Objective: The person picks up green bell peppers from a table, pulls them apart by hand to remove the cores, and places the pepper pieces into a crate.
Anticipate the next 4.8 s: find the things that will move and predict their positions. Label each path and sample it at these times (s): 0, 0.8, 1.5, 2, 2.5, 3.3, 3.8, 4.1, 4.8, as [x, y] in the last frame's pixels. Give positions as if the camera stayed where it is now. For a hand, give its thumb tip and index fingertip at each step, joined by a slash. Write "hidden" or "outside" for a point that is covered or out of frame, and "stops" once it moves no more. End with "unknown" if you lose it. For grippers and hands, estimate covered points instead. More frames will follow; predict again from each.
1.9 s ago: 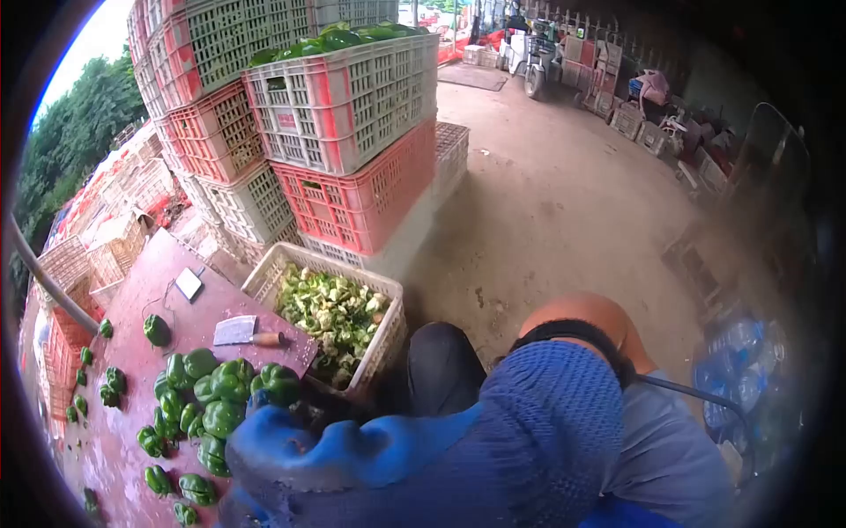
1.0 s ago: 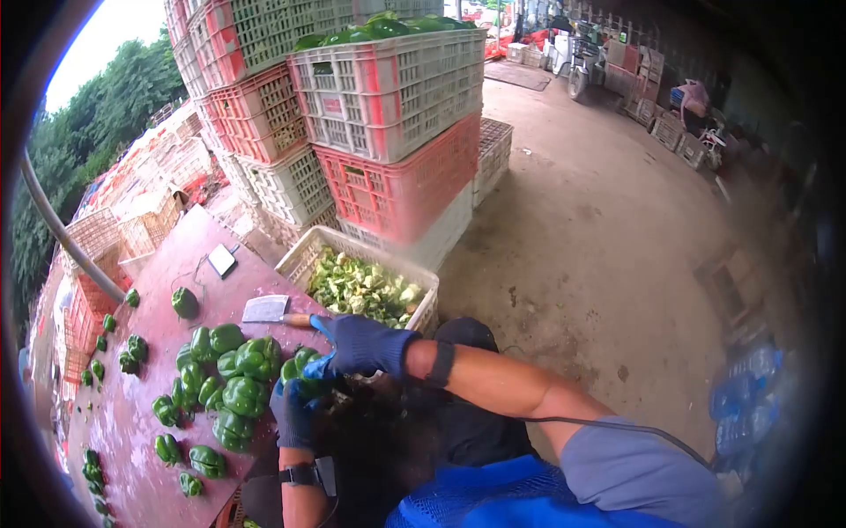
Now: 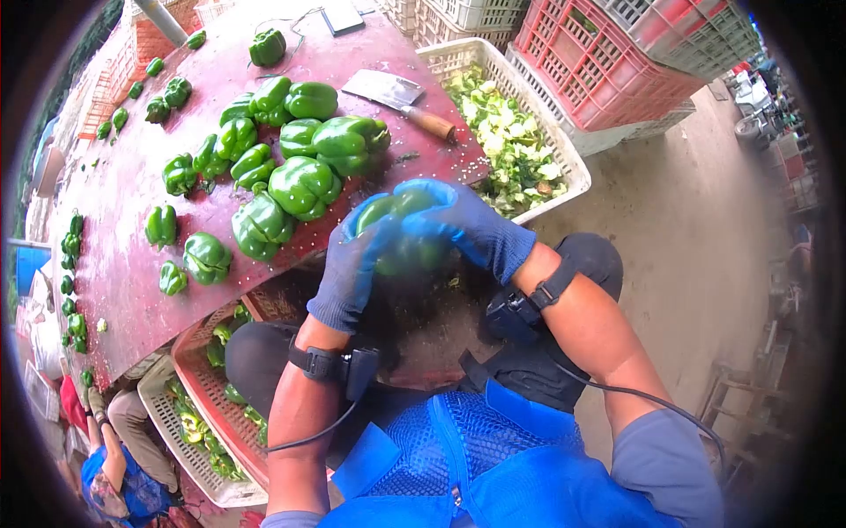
green bell pepper: [402, 228] [409, 225] [436, 216] [410, 217] [383, 250] [396, 269] stops
left hand: [387, 219]/[390, 204] [333, 232]/[372, 193] [195, 330]/[193, 296] [235, 370]/[217, 335] [373, 265]/[358, 219] [396, 277]/[387, 258] [398, 280]/[384, 248] [401, 279]/[388, 248] [403, 279]/[392, 250]
right hand: [411, 223]/[396, 197] [451, 194]/[412, 179] [431, 206]/[415, 182] [416, 211]/[395, 189] [409, 259]/[406, 182] [410, 274]/[411, 244] [399, 282]/[414, 252] stops

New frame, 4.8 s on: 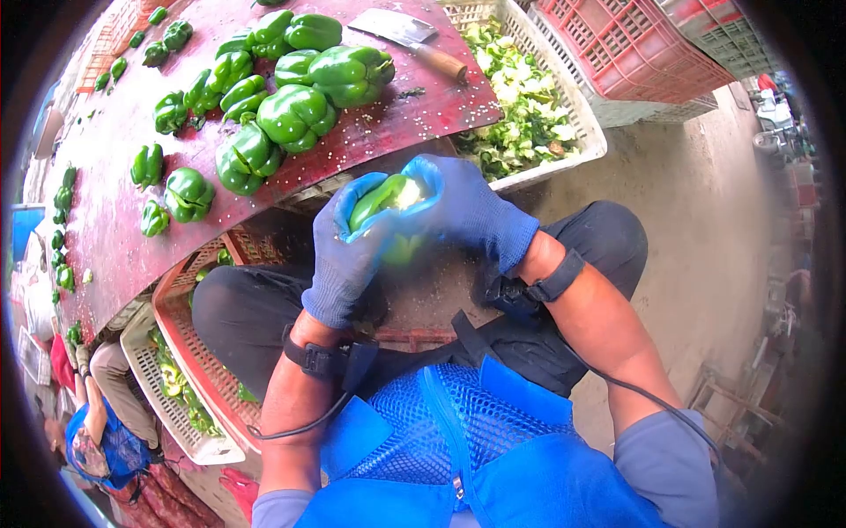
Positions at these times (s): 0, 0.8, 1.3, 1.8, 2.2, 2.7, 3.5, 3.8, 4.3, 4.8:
green bell pepper: [390, 211] [395, 234] [404, 233] [412, 218] [410, 219] [398, 218] [401, 227] [395, 225] [395, 212] [158, 287]
left hand: [393, 215]/[383, 183] [385, 225]/[403, 196] [386, 216]/[409, 191] [413, 228]/[411, 181] [420, 214]/[415, 188] [393, 189]/[398, 189] [399, 196]/[403, 194] [382, 177]/[393, 198] [358, 175]/[374, 177] [129, 304]/[114, 274]
right hand: [394, 218]/[408, 190] [419, 231]/[415, 212] [443, 200]/[428, 190] [427, 229]/[437, 199] [420, 226]/[432, 207] [400, 216]/[414, 194] [412, 226]/[418, 208] [400, 226]/[409, 205] [484, 113]/[511, 98] [460, 132]/[472, 110]

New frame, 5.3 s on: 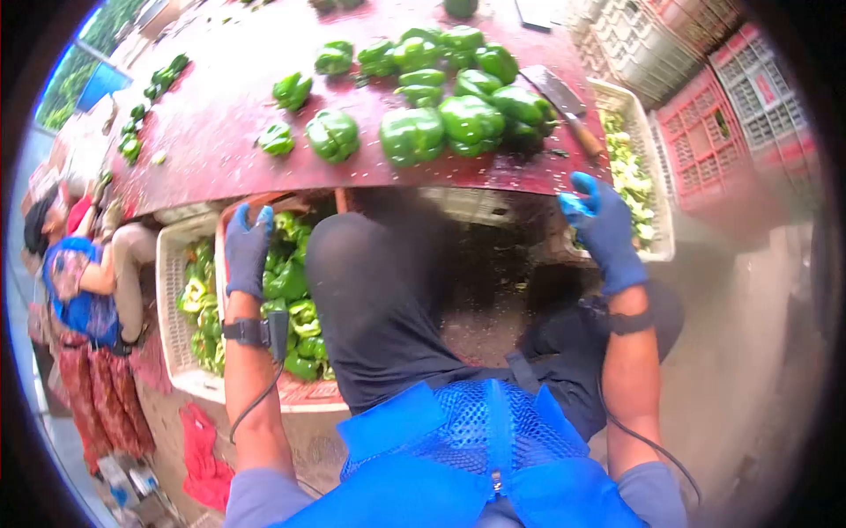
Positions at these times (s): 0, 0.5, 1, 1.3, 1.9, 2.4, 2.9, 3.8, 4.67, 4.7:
green bell pepper: [411, 136] [415, 131] [408, 153] [408, 154] [402, 160] [395, 156] [348, 162] [223, 332] [513, 210] [517, 210]
green bell pepper half: hidden hidden hidden hidden hidden [430, 148] [452, 133] hidden hidden hidden
left hand: [271, 209]/[247, 204] [423, 151]/[400, 108] [402, 164]/[386, 121] [401, 169]/[388, 122] [383, 178]/[384, 129] [358, 172]/[370, 137] [322, 169]/[353, 134] [213, 367]/[192, 309] [518, 208]/[531, 167] [524, 207]/[536, 169]
right hand: [563, 197]/[577, 178] [530, 193]/[543, 168] [490, 187]/[506, 153] [435, 177]/[465, 143] [410, 183]/[448, 140] [421, 164]/[450, 125] [457, 141]/[453, 110] [267, 285]/[257, 227] [557, 200]/[549, 179] [562, 201]/[554, 179]

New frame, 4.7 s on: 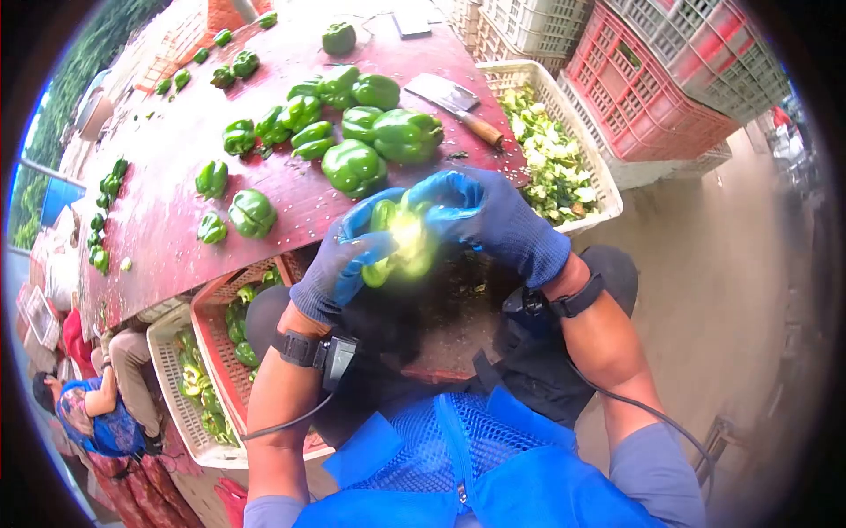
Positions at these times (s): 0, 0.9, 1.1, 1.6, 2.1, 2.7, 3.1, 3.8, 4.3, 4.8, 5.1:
green bell pepper: [399, 239] [412, 254] [414, 258] [420, 265] [422, 269] [426, 261] [430, 264] [432, 228] [439, 230] [447, 229] [445, 235]
left hand: [389, 240]/[403, 196] [412, 241]/[425, 212] [415, 243]/[424, 218] [420, 245]/[426, 227] [419, 240]/[424, 235] [426, 233]/[427, 231] [424, 238]/[418, 227] [427, 235]/[424, 203] [441, 238]/[431, 204] [446, 233]/[440, 201] [441, 238]/[442, 207]
right hand: [426, 221]/[418, 200] [430, 272]/[431, 225] [431, 274]/[432, 227] [435, 275]/[440, 239] [439, 261]/[443, 235] [440, 253]/[439, 227] [433, 263]/[441, 228] [441, 225]/[458, 207] [442, 230]/[462, 208] [461, 224]/[473, 214] [463, 230]/[469, 216]

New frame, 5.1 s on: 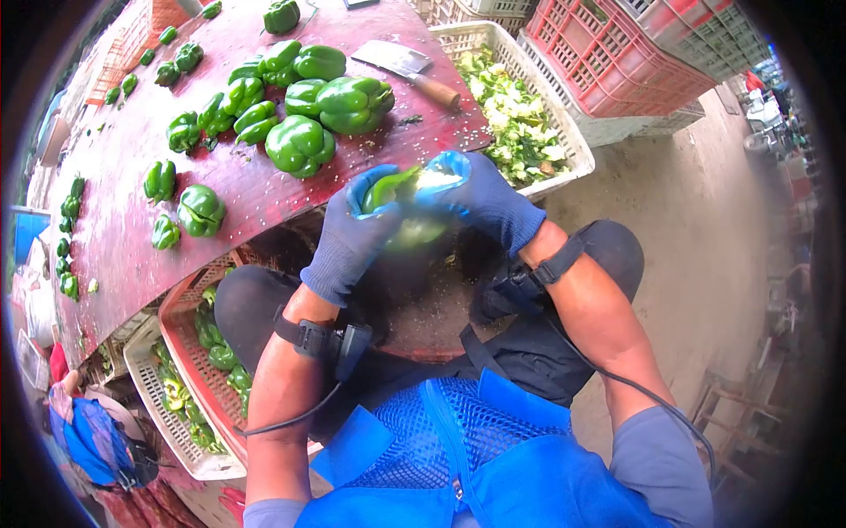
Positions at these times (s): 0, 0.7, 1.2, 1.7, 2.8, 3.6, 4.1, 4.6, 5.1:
green bell pepper: [402, 206] [404, 220] [393, 230] [321, 216] hidden hidden hidden hidden hidden
green bell pepper: [201, 210] [201, 210] [201, 210] [201, 210] [201, 210] [203, 201] [321, 200] [354, 186] [355, 182]
left hand: [396, 209]/[395, 175] [397, 221]/[402, 183] [380, 225]/[394, 192] [294, 218]/[298, 174] [248, 376]/[242, 372] [217, 217]/[181, 178] [332, 232]/[294, 153] [318, 187]/[316, 147] [304, 189]/[308, 157]
right hand: [421, 198]/[427, 183] [432, 207]/[430, 199] [445, 209]/[435, 196] [525, 143]/[553, 115] [428, 177]/[432, 153] [337, 200]/[327, 154] [318, 218]/[308, 179] [389, 180]/[374, 157] [389, 171]/[387, 170]

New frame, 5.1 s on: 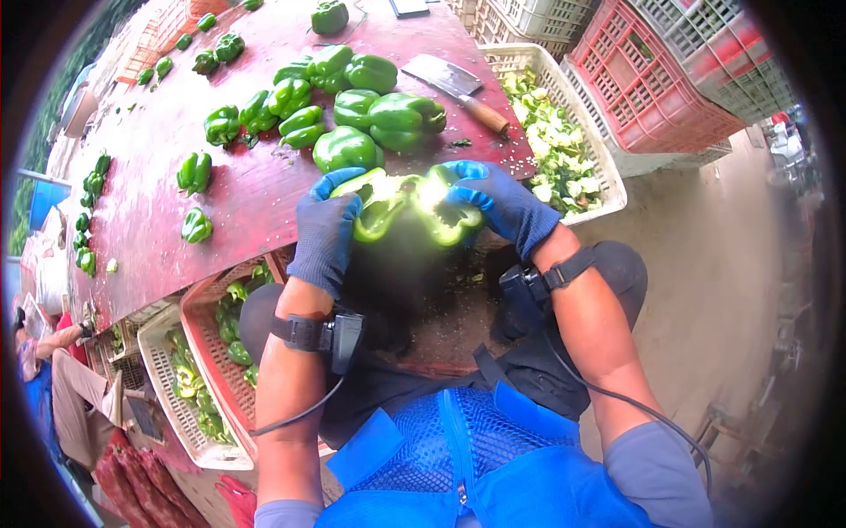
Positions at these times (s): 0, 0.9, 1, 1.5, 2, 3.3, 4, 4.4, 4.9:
green bell pepper: [407, 205] [360, 207] [367, 206] [382, 203] [404, 213] [402, 214] [424, 206] [431, 208] [432, 228]
green bell pepper half: [447, 206] [447, 171] [446, 171] [429, 172] [439, 159] [439, 159] [439, 159] hidden hidden
left hand: [354, 205]/[360, 173] [352, 190]/[356, 179] [356, 190]/[358, 179] [373, 195]/[372, 181] [401, 207]/[397, 183] [391, 196]/[389, 187] [420, 188]/[409, 170] [429, 222]/[417, 192] [420, 226]/[412, 204]
right hand: [445, 201]/[442, 198] [451, 154]/[457, 121] [453, 151]/[459, 114] [440, 153]/[435, 115] [410, 211]/[418, 192] [506, 128]/[513, 129] [443, 200]/[448, 208] [436, 213]/[446, 179] [434, 232]/[445, 198]

